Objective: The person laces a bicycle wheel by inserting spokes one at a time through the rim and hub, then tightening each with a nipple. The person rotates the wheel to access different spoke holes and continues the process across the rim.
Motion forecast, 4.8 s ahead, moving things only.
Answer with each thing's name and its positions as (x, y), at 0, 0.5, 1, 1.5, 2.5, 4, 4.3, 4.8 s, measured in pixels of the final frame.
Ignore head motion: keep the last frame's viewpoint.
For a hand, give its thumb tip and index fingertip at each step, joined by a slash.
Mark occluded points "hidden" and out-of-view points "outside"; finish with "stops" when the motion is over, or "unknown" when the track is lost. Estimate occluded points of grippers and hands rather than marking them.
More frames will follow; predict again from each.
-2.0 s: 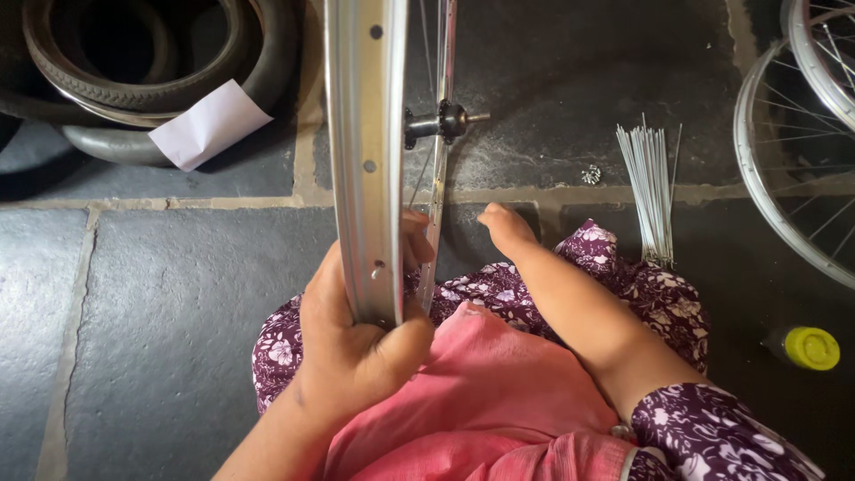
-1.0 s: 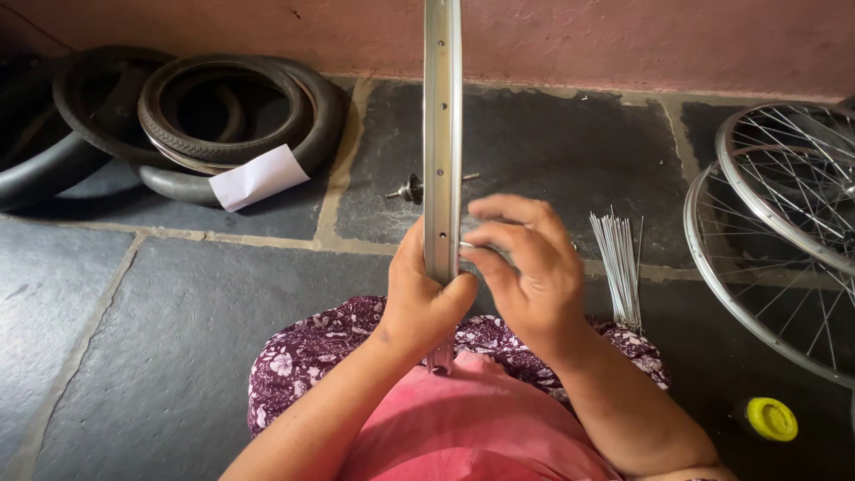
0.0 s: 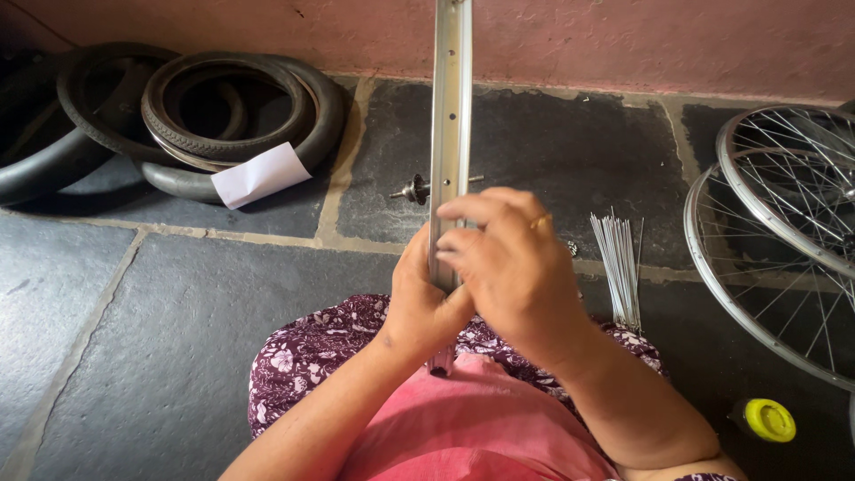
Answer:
silver bicycle wheel rim with black hub: (449, 180) (504, 207) (544, 223) (562, 234) (604, 272) (580, 196) (650, 208) (667, 304)
small silver spoke nipple: (450, 270) (501, 296) (554, 323) (580, 337) (649, 387) hidden hidden hidden
thin steel spoke: hidden hidden hidden hidden hidden (569, 233) (612, 274) (594, 303)
left hand: (476, 270)/(464, 223) (523, 314)/(513, 273) (563, 335)/(554, 294) (579, 349)/(576, 305) (629, 383)/(621, 338) (579, 310)/(567, 290) (640, 336)/(631, 295) (691, 418)/(647, 387)
right hand: (450, 257)/(451, 242) (496, 303)/(510, 288) (532, 328)/(563, 314) (565, 372)/(596, 322) (629, 394)/(663, 390) (570, 278)/(556, 277) (625, 301)/(615, 303) (600, 294)/(594, 305)

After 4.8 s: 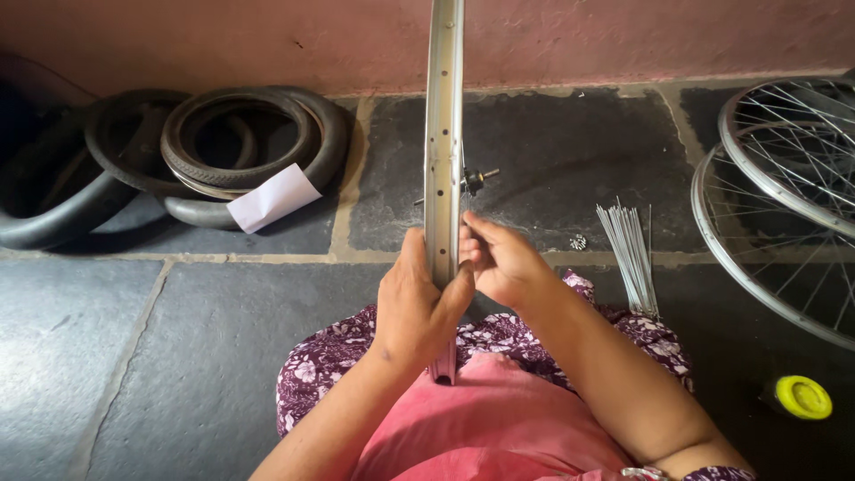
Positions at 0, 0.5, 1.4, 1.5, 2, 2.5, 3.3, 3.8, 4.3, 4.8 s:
silver bicycle wheel rim with black hub: (444, 180) (428, 174) (471, 158) (476, 141) outside outside (480, 50) (473, 20) (482, 16) (462, 10)
thin steel spoke: (465, 220) hidden hidden hidden (522, 6) (554, 21) (495, 69) (489, 40) (500, 36) hidden
left hand: (469, 265)/(442, 247) (457, 252)/(430, 246) (491, 262)/(485, 221) (489, 249)/(490, 213) (489, 56)/(493, 17) (533, 51)/(530, 30) (478, 112)/(478, 87) (467, 80)/(467, 59) (482, 77)/(483, 56) (476, 73)/(474, 45)
right hand: (469, 213)/(465, 222) (454, 204)/(443, 214) (480, 205)/(470, 207) (488, 203)/(478, 210) (622, 214)/(625, 210) (616, 168)/(621, 167) (619, 200)/(615, 195) (583, 179)/(582, 170) (573, 173)/(569, 173) (571, 149)/(573, 145)

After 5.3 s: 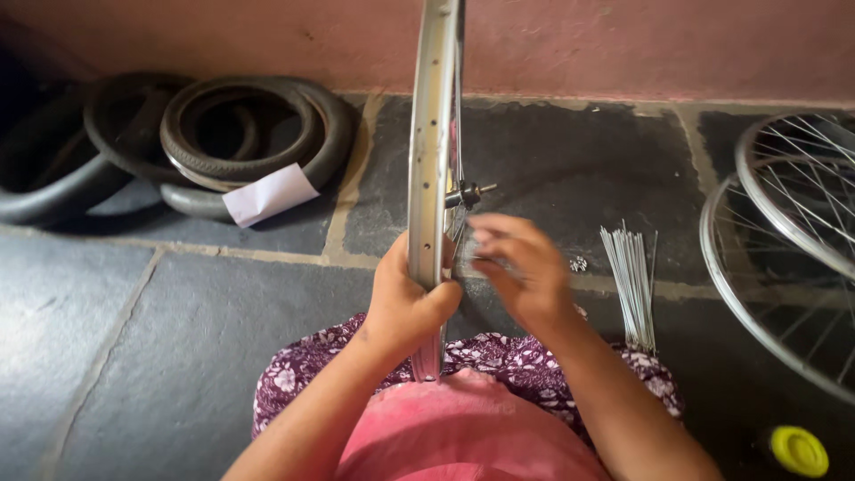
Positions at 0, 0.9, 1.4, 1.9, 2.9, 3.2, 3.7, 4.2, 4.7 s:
silver bicycle wheel rim with black hub: (432, 187) (375, 210) (379, 228) (374, 226) (352, 223) (344, 223) (333, 217) (319, 239) (340, 217)
small silver spoke nipple: (474, 254) (392, 273) (341, 313) (330, 319) (318, 323) (300, 333) (298, 332) (297, 330) hidden
left hand: (450, 281)/(445, 258) (379, 320)/(381, 298) (397, 317)/(395, 289) (397, 321)/(393, 290) (368, 333)/(367, 303) (363, 342)/(361, 307) (352, 336)/(342, 310) (318, 363)/(320, 341) (344, 299)/(350, 257)
right hand: (479, 266)/(487, 255) (407, 274)/(401, 264) (353, 315)/(342, 313) (341, 315)/(336, 313) (317, 347)/(320, 316) (289, 353)/(303, 317) (270, 340)/(281, 331) (400, 249)/(406, 252) (408, 253)/(418, 263)

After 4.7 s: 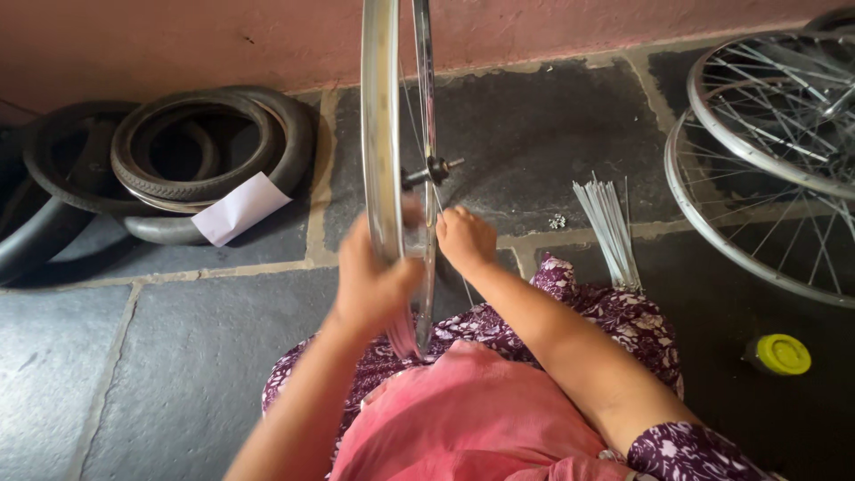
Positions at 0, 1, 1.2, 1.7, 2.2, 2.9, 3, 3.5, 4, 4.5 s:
silver bicycle wheel rim with black hub: (395, 174) (391, 171) (403, 197) (384, 201) (387, 199) (439, 49) (442, 57) (436, 86) (422, 78) (359, 86)
thin steel spoke: (452, 240) (440, 248) hidden hidden hidden (458, 76) (458, 81) (451, 107) hidden hidden
left hand: (413, 253)/(411, 212) (414, 264)/(389, 239) (429, 299)/(403, 284) (416, 301)/(393, 282) (409, 314)/(407, 255) (423, 138)/(411, 94) (428, 139)/(418, 99) (426, 161)/(420, 125) (431, 162)/(429, 115) (409, 211)/(396, 167)
right hand: (438, 216)/(447, 224) (453, 233)/(445, 241) (427, 233)/(417, 244) (419, 235)/(405, 245) (456, 250)/(450, 254) (577, 196)/(583, 192) (573, 192)/(580, 188) (568, 197)/(574, 195) (582, 179)/(586, 177) (499, 193)/(501, 176)

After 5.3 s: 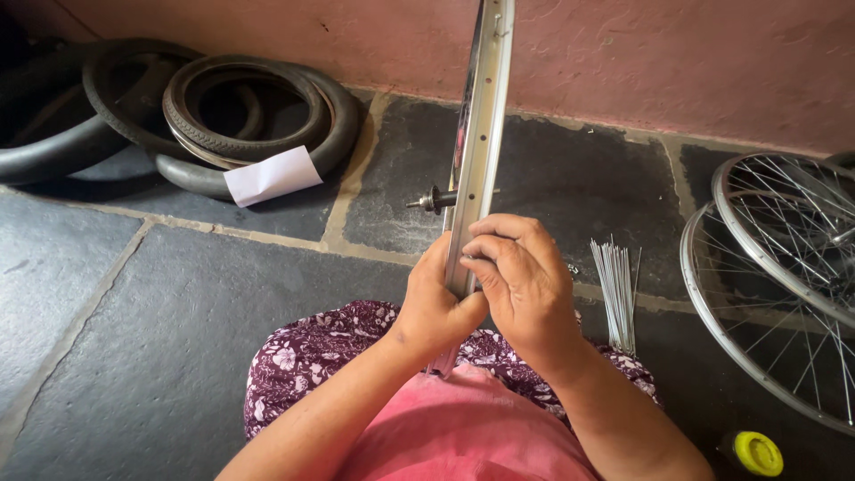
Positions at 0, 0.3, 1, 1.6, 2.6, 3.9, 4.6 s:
silver bicycle wheel rim with black hub: (469, 184) (469, 189) (473, 197) (466, 202) (406, 204) (426, 188) (433, 143)
small silver spoke nipple: (464, 257) (458, 266) (461, 283) (454, 293) (368, 304) (387, 281) hidden
thin steel spoke: hidden hidden hidden hidden hidden (431, 257) (436, 230)
left hand: (479, 283)/(481, 234) (481, 286)/(478, 244) (476, 309)/(479, 264) (470, 316)/(472, 268) (395, 337)/(405, 290) (412, 316)/(422, 273) (428, 267)/(423, 231)
right hand: (469, 257)/(476, 245) (468, 271)/(467, 256) (455, 309)/(472, 272) (433, 298)/(462, 284) (466, 209)/(475, 218) (429, 249)/(440, 232) (410, 267)/(402, 259)

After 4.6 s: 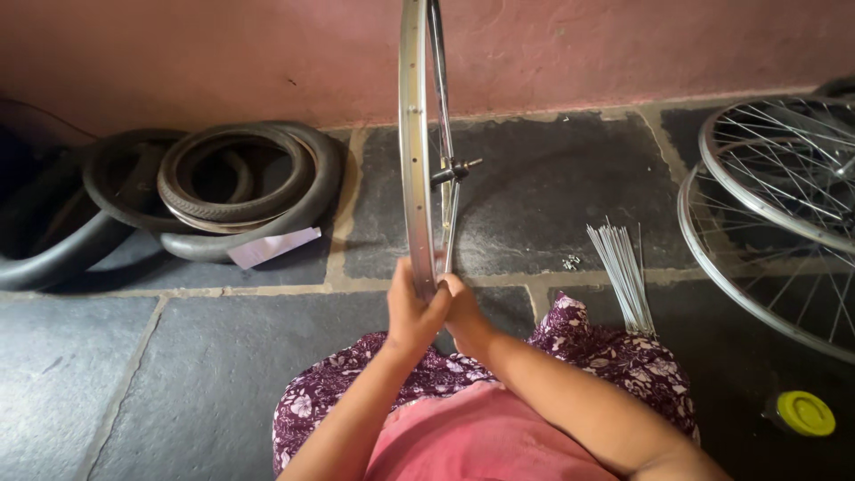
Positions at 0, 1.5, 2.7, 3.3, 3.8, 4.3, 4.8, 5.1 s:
silver bicycle wheel rim with black hub: (423, 174) (400, 244) (366, 225) (422, 113) (431, 136) (426, 201) (386, 231) (379, 227)
small silver spoke nipple: hidden hidden hidden hidden hidden (510, 271) (379, 285) (366, 285)
thin steel spoke: (445, 247) (437, 278) hidden (433, 126) hidden hidden hidden hidden
left hand: (442, 283)/(431, 252) (432, 330)/(399, 334) (368, 339)/(372, 290) (408, 162)/(396, 132) (430, 191)/(426, 156) (460, 278)/(444, 237) (427, 292)/(411, 262) (420, 286)/(402, 262)
right hand: (428, 286)/(420, 279) (419, 293)/(399, 292) (524, 285)/(522, 278) (581, 229)/(587, 226) (601, 217)/(606, 209) (518, 274)/(519, 262) (387, 290)/(387, 281) (369, 285)/(366, 278)

